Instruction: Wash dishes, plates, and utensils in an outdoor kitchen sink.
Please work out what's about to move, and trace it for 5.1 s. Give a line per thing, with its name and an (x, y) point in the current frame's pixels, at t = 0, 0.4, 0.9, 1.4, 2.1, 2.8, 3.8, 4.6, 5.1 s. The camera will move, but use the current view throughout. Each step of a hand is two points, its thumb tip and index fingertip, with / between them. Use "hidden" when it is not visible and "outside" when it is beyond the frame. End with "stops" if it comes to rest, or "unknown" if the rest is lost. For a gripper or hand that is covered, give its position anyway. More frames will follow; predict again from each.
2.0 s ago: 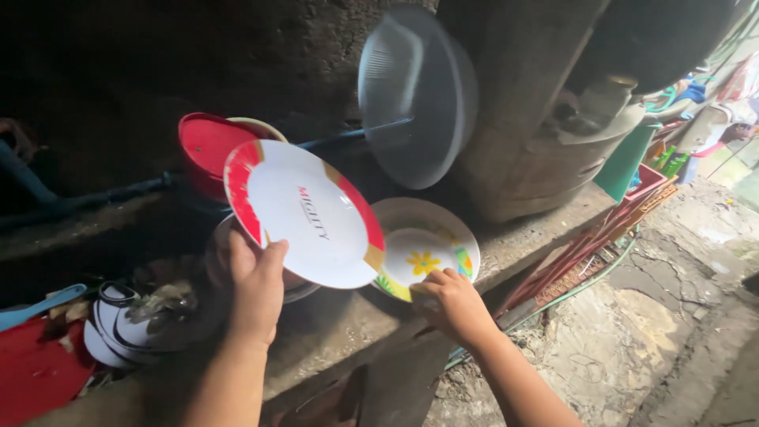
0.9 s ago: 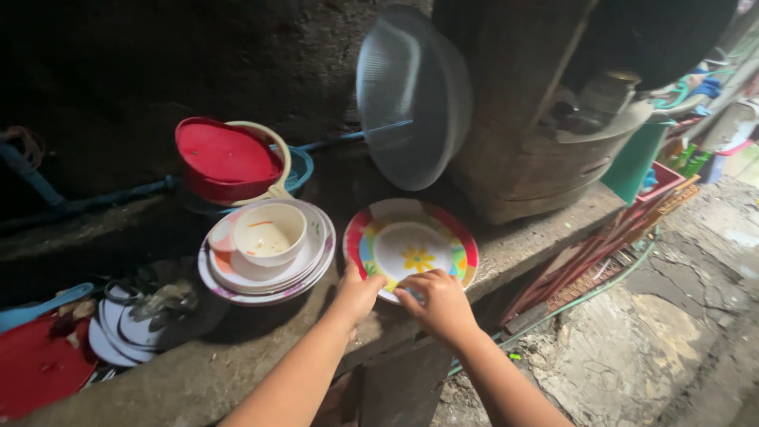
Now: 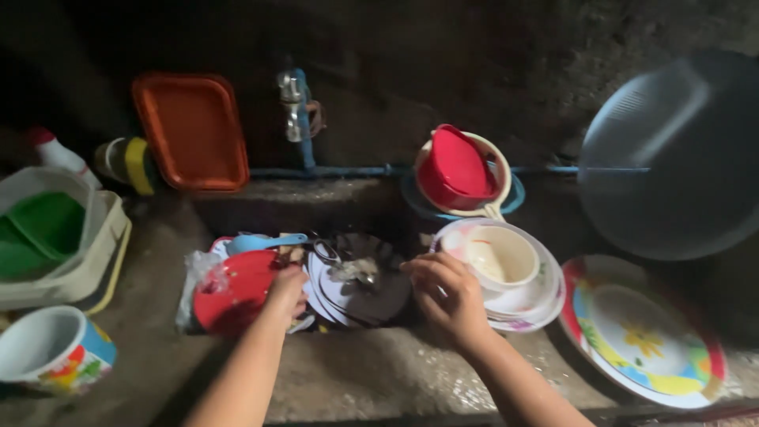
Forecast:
white plate with black swirls and M: (357, 280) (354, 274) (350, 268) (312, 264) (299, 261) (266, 221) (219, 215) (244, 220) (358, 238)
left hand: (307, 275)/(309, 274) (332, 286)/(322, 289) (332, 279)/(305, 272) (296, 257)/(290, 258) (272, 285)/(284, 287) (238, 249)/(260, 237) (188, 235)/(213, 233) (201, 228)/(217, 234) (284, 227)/(307, 226)
right hand: (421, 285)/(409, 267) (398, 298)/(396, 277) (406, 298)/(405, 284) (405, 306)/(406, 297) (252, 245)/(255, 213) (227, 267)/(235, 231) (335, 255)/(356, 233) (352, 243)/(368, 237) (439, 229)/(439, 210)

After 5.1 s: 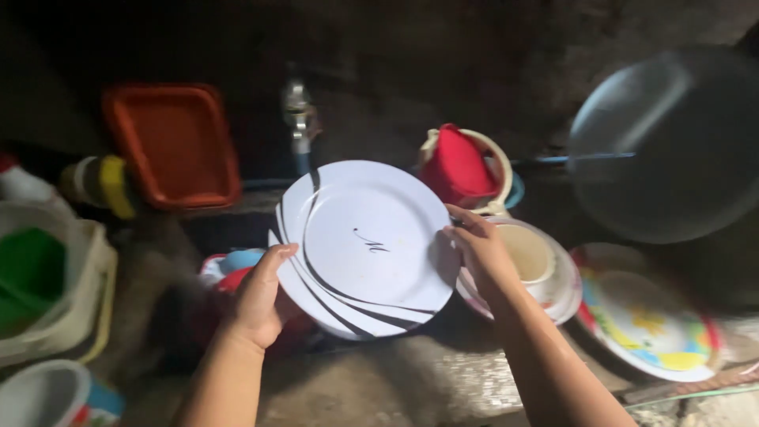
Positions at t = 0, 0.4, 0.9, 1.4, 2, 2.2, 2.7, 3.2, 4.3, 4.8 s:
small yellow flower plate: (645, 318) (632, 326) (616, 323) (667, 263) (601, 298) (615, 302) (635, 308) stops
white plate with black swirls and M: (365, 248) (487, 241) (554, 242) (617, 300) (634, 322) stops
white plate with black swirls and M: (358, 299) (358, 299) (358, 299) (358, 299) (358, 299) (358, 299) (358, 299) (361, 290) (276, 255) (289, 262)
left hand: (287, 244)/(309, 239) (439, 240)/(448, 232) (544, 251)/(536, 240) (602, 293)/(592, 279) (617, 309)/(590, 289) (604, 296)/(589, 275) (369, 247)/(372, 233) (316, 286)/(318, 287) (241, 248)/(246, 248) (247, 266)/(254, 273)
right hand: (447, 231)/(442, 211) (582, 288)/(587, 265) (621, 377)/(613, 323) outside/(756, 296) (628, 353)/(629, 336) (645, 327)/(640, 306) (501, 282)/(488, 265) (399, 291)/(397, 288) (298, 268)/(296, 249) (302, 249)/(321, 229)

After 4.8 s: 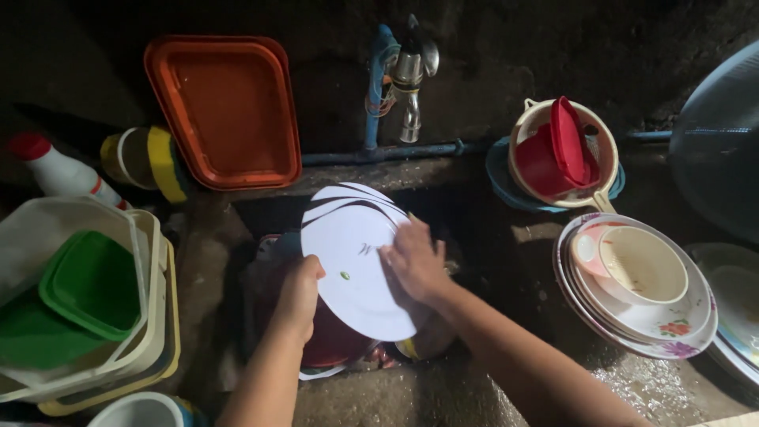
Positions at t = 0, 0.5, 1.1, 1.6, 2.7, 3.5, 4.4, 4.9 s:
small yellow flower plate: (735, 304) (735, 304) (735, 304) (735, 304) (735, 304) (735, 304) (689, 301) (757, 342)
white plate with black swirls and M: (364, 260) (359, 238) (336, 232) (351, 250) (334, 230) (345, 239) (579, 246) (727, 269)
left hand: (319, 266)/(325, 272) (305, 258)/(318, 258) (297, 261)/(305, 257) (293, 265)/(302, 267) (287, 266)/(291, 259) (267, 250)/(284, 235) (539, 271)/(525, 246) (723, 292)/(685, 245)
right hand: (381, 246)/(394, 221) (334, 301)/(324, 251) (351, 313)/(338, 260) (385, 270)/(396, 226) (360, 305)/(357, 252) (429, 261)/(426, 243) (673, 324)/(699, 300) outside

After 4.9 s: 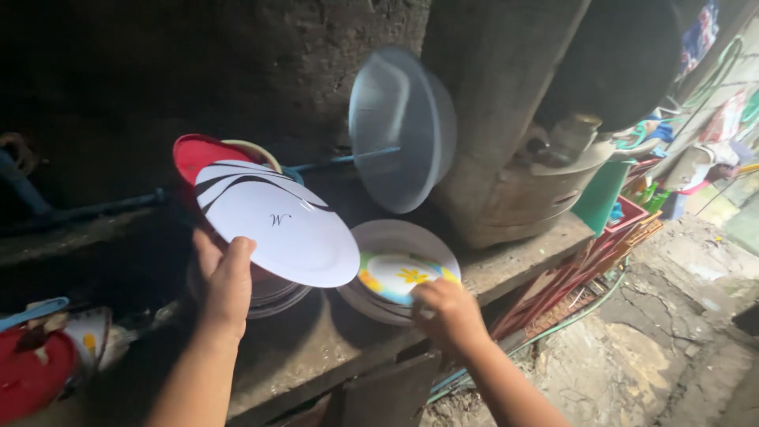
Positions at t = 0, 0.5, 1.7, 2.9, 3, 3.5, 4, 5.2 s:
small yellow flower plate: (409, 275) (438, 232) (404, 260) stops
white plate with black swirls and M: (276, 223) (395, 258) (403, 269) stops
red plate with black underside: (30, 370) (30, 370) (30, 370) (27, 384) (13, 372) outside (26, 309) outside
left hand: (248, 239)/(230, 214) (362, 256)/(330, 232) (277, 269)/(289, 248) (103, 414)/(102, 402) (102, 382)/(100, 379) outside outside outside
right hand: (417, 312)/(414, 297) (473, 252)/(473, 240) (347, 242)/(336, 238) (183, 326)/(190, 307) (182, 326)/(188, 308) (47, 332)/(29, 299) (127, 249)/(138, 251) (33, 301)/(77, 256)

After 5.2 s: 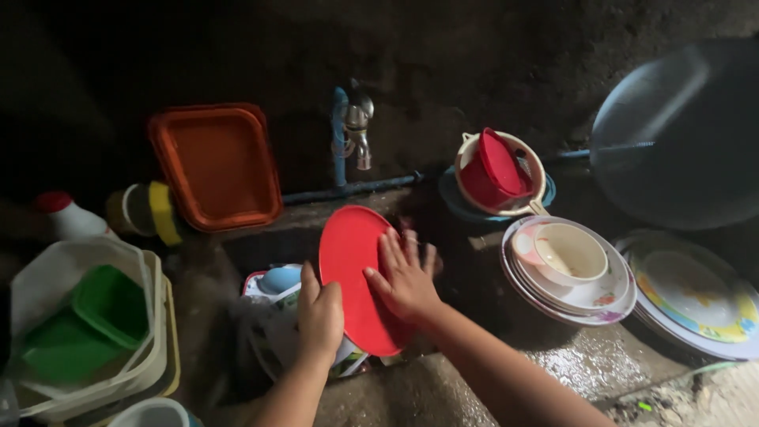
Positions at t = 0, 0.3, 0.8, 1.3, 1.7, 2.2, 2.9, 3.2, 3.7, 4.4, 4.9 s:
small yellow flower plate: (695, 292) (695, 292) (695, 292) (695, 292) (695, 292) (677, 306) (733, 283) (729, 290) (671, 293) stops
red plate with black underside: (365, 279) (361, 268) (353, 271) (457, 249) (589, 255) (658, 267) (707, 291) (691, 303) stops
left hand: (332, 282)/(312, 257) (327, 276)/(303, 254) (317, 272)/(305, 233) (374, 249)/(375, 244) (521, 266)/(507, 252) (610, 277)/(570, 249) (682, 283)/(634, 249) (675, 298)/(624, 286) (649, 257)/(606, 270) (436, 265)/(439, 256) (295, 300)/(298, 294)
right hand: (364, 268)/(383, 231) (354, 306)/(361, 264) (381, 282)/(403, 252) (535, 255)/(525, 227) (649, 313)/(649, 287) (668, 359)/(667, 321) outside outside (727, 340)/(702, 316) (557, 313)/(549, 291) (378, 310)/(376, 287)

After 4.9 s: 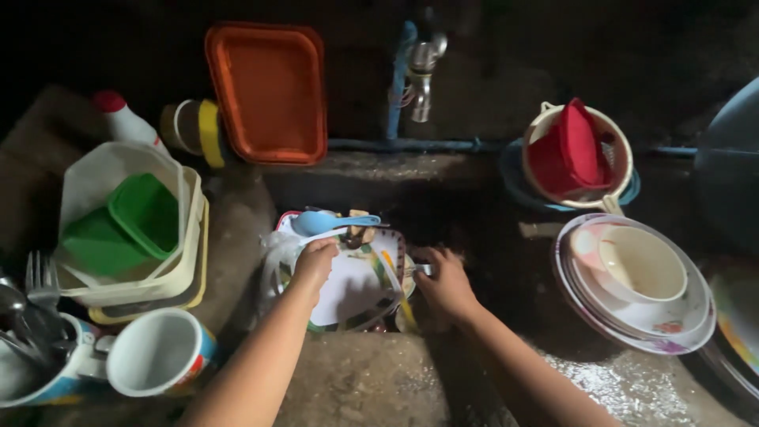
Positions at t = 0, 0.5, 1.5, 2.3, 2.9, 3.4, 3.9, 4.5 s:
square plate with green leaf border: (339, 282) (344, 285) (373, 273) (361, 228) (391, 242) (524, 245) (650, 293) (677, 287)
left hand: (335, 249)/(338, 244) (333, 267)/(323, 255) (343, 267)/(355, 264) (346, 248)/(343, 227) (346, 250)/(349, 245) (502, 266)/(520, 241) (693, 321)/(681, 293) outside/(738, 299)
right hand: (417, 276)/(419, 252) (387, 293)/(384, 293) (436, 252)/(438, 231) (400, 254)/(403, 219) (477, 237)/(479, 225) (668, 255)/(656, 244) (730, 387)/(737, 359) outside

